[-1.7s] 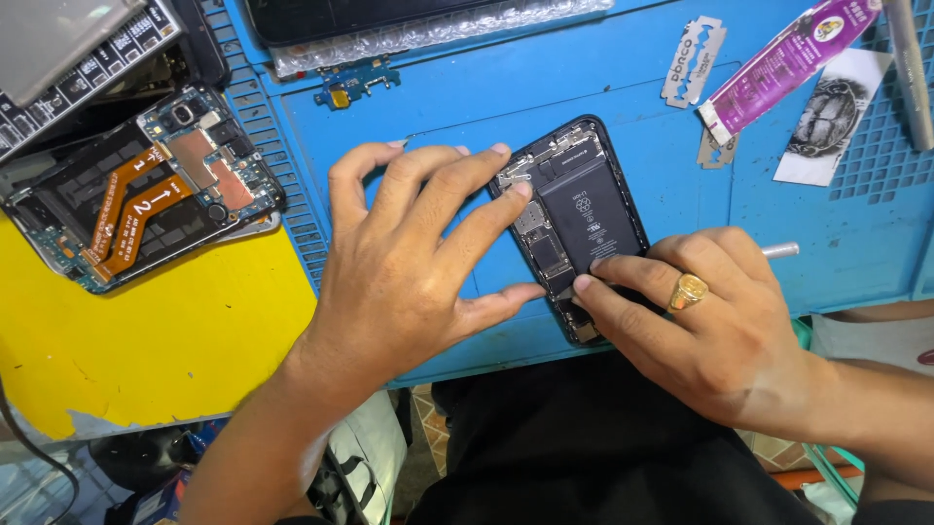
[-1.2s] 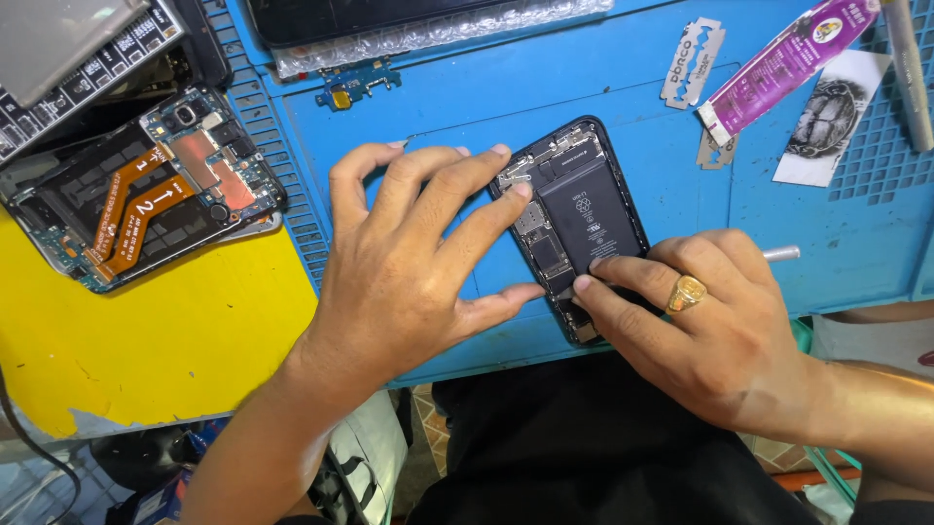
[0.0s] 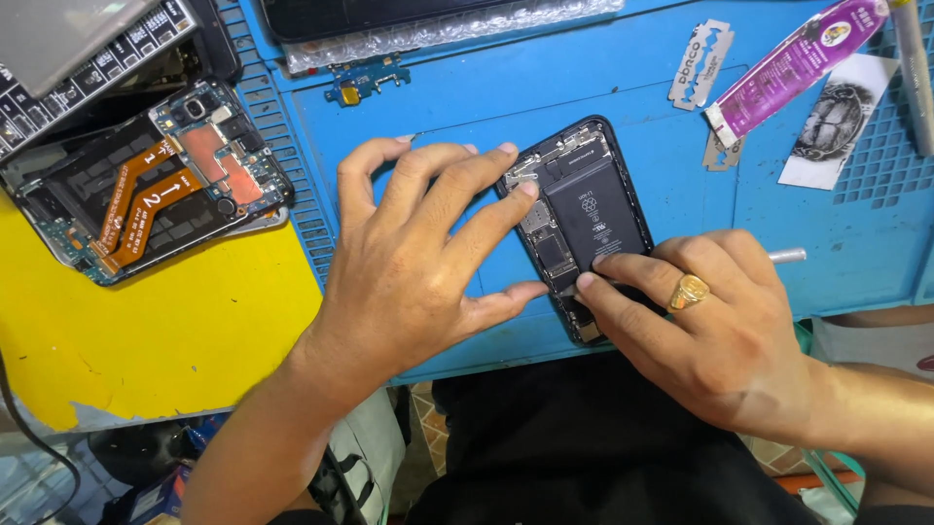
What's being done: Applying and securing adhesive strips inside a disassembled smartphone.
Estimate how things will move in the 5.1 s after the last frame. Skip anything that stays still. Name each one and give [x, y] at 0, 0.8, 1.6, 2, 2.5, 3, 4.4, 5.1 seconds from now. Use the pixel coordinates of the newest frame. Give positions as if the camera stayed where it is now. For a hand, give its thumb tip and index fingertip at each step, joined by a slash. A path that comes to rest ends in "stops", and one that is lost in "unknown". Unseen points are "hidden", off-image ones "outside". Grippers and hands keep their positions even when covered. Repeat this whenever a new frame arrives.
silver-handled precision knife: [689, 274] [690, 267] [686, 259] [675, 251] [687, 248] [691, 244] [666, 247] [667, 242]
left hand: [547, 284]/[524, 196] [548, 286]/[527, 197] [545, 288]/[527, 196] [543, 300]/[537, 209] [547, 280]/[534, 283] [490, 316]/[487, 315] [532, 283]/[503, 203] [539, 293]/[496, 167]
right hand: [591, 302]/[587, 279] [590, 297]/[585, 274] [587, 289]/[580, 267] [583, 274]/[580, 258] [598, 268]/[601, 250] [601, 263]/[603, 247] [567, 268]/[565, 250] [568, 271]/[561, 249]

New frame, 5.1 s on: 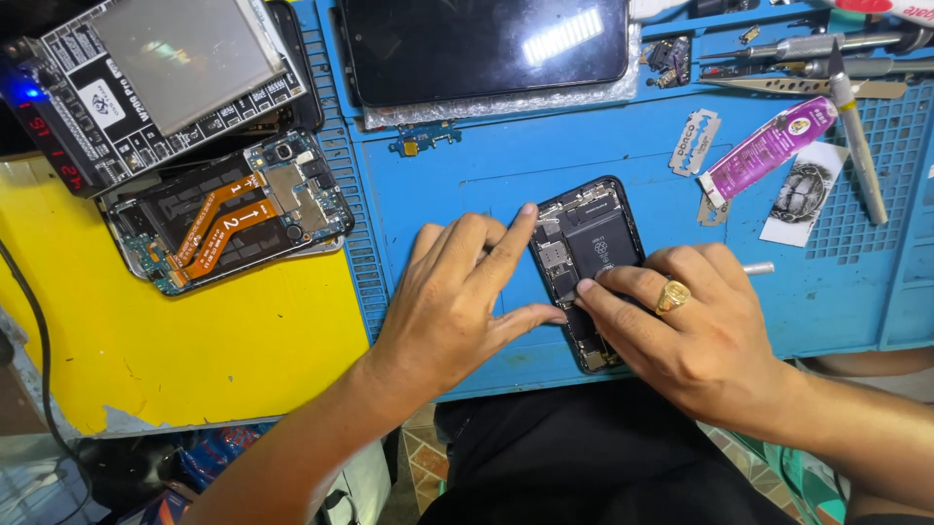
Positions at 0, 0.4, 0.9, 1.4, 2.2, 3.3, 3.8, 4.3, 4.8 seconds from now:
silver-handled precision knife: [671, 283] [670, 275] [671, 275] [669, 263] [662, 251] [667, 249] [688, 234] [693, 216] [668, 244]
left hand: [558, 322]/[531, 213] [557, 323]/[533, 214] [559, 325]/[534, 212] [558, 322]/[534, 214] [559, 309]/[564, 255] [550, 288]/[570, 285] [541, 270]/[546, 274] [544, 265]/[545, 282] [542, 261]/[543, 271]
right hand: [587, 303]/[583, 284] [583, 291]/[580, 274] [583, 296]/[581, 277] [578, 286]/[576, 268] [574, 282]/[575, 264] [587, 293]/[587, 272] [603, 274]/[605, 254] [614, 260]/[616, 236] [586, 290]/[590, 266]

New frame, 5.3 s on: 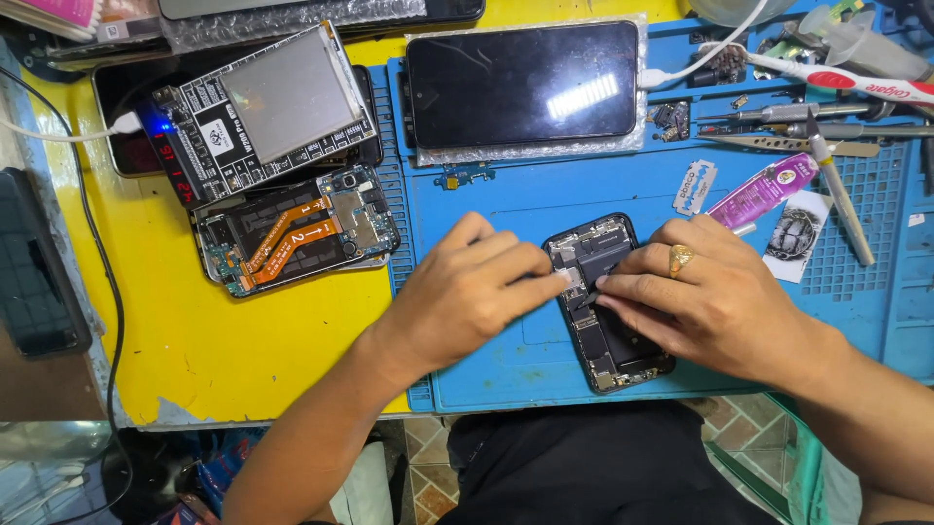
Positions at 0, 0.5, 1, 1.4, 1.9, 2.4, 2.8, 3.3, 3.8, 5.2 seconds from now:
silver-handled precision knife: [670, 264] [672, 267] [671, 265] [672, 264] [665, 264] [887, 342] [725, 288] [663, 277] [658, 269] [658, 261]
left hand: [551, 276]/[565, 272] [566, 276]/[554, 300] [520, 281]/[530, 303] [463, 310]/[463, 326] [555, 306]/[544, 237] [576, 307]/[534, 224] [557, 266]/[544, 240] [563, 305]/[550, 235] stops
right hand: [597, 302]/[599, 282] [600, 304]/[601, 283] [599, 303]/[602, 284] [599, 300]/[602, 280] [589, 284]/[593, 268] [804, 306]/[801, 281] [692, 292]/[646, 282] [596, 293]/[588, 275] [581, 283]/[580, 265] [579, 282]/[579, 262]

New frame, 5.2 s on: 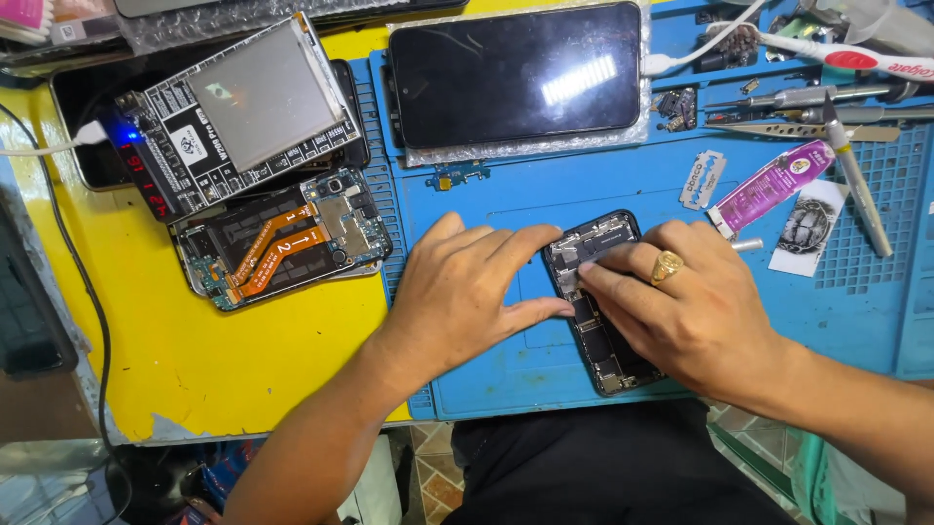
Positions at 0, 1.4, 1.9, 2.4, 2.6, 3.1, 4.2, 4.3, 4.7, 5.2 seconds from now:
silver-handled precision knife: [668, 262] [728, 235] [812, 342] [707, 242] [695, 243] [684, 246] [668, 277] stops
left hand: [573, 311]/[553, 235] [550, 267]/[563, 276] [556, 266]/[551, 281] [547, 259]/[556, 270] [555, 261]/[550, 267] [554, 269]/[546, 274] [564, 308]/[552, 246] stops
right hand: [585, 286]/[584, 266] [654, 244]/[670, 210] [703, 374]/[741, 337] [646, 263]/[600, 263] [632, 270]/[597, 257] [618, 272]/[604, 262] [591, 289]/[584, 274] [590, 291]/[584, 278] [589, 287]/[583, 274] [591, 290]/[589, 283]

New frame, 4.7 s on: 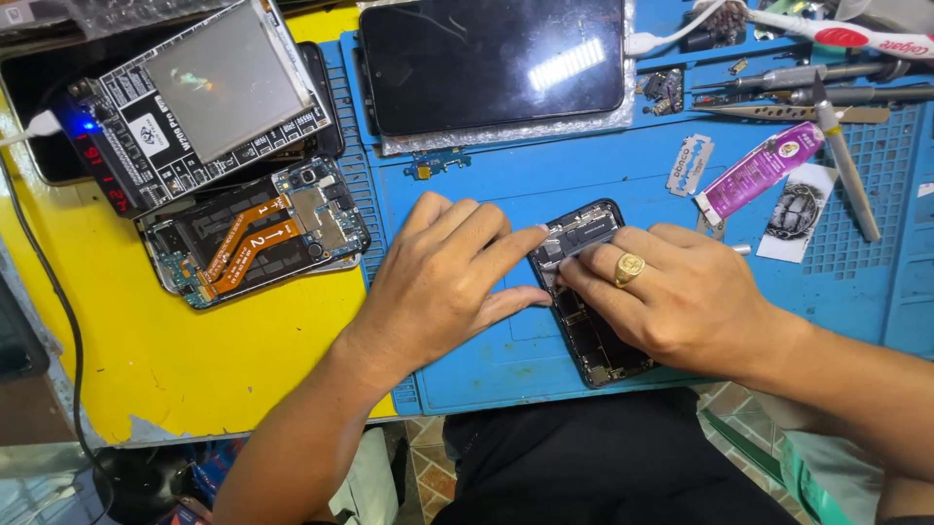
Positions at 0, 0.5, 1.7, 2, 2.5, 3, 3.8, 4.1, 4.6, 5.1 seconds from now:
silver-handled precision knife: [654, 265] [657, 268] [681, 255] [684, 269] [661, 314] [647, 340] [674, 383] [682, 387] hidden hidden
left hand: [549, 300]/[537, 238] [549, 302]/[539, 238] [546, 300]/[541, 301] [501, 330]/[513, 309] [557, 372]/[575, 308] [515, 335]/[528, 294] [606, 419]/[622, 391] [581, 408]/[609, 397] [434, 514]/[468, 487] [554, 354]/[538, 365]
right hand: [575, 277]/[568, 264] [577, 280]/[574, 273] [619, 287]/[607, 273] [626, 292]/[621, 258] [601, 320]/[586, 311] [588, 354]/[578, 336] [622, 377]/[570, 350] [630, 409]/[546, 364] [721, 275]/[677, 184] [693, 269]/[682, 235]

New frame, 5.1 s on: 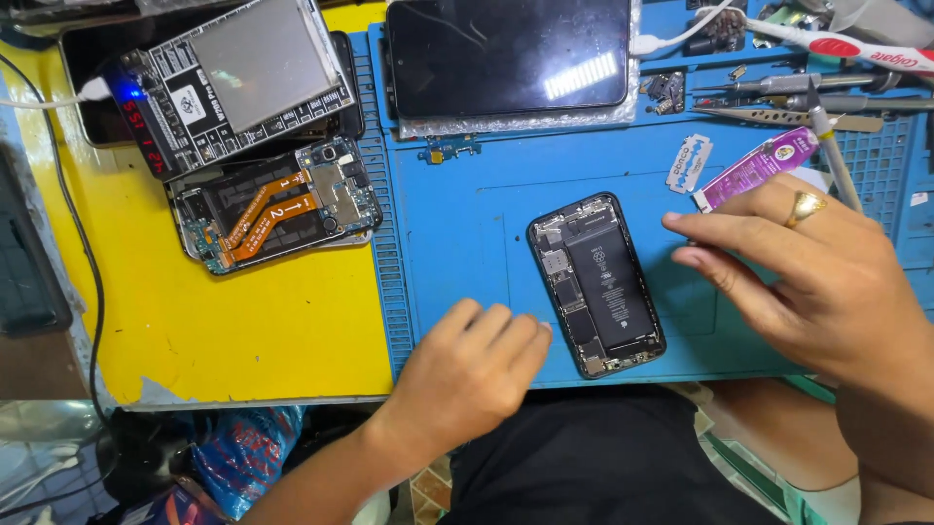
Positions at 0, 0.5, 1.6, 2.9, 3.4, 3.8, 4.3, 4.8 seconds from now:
left hand: [548, 332]/[532, 343] [518, 228]/[507, 238] [575, 348]/[553, 320] [579, 338]/[576, 305] stops
right hand: [684, 255]/[674, 221] [720, 284]/[691, 239] [627, 373]/[613, 352] [619, 372]/[610, 357] stops

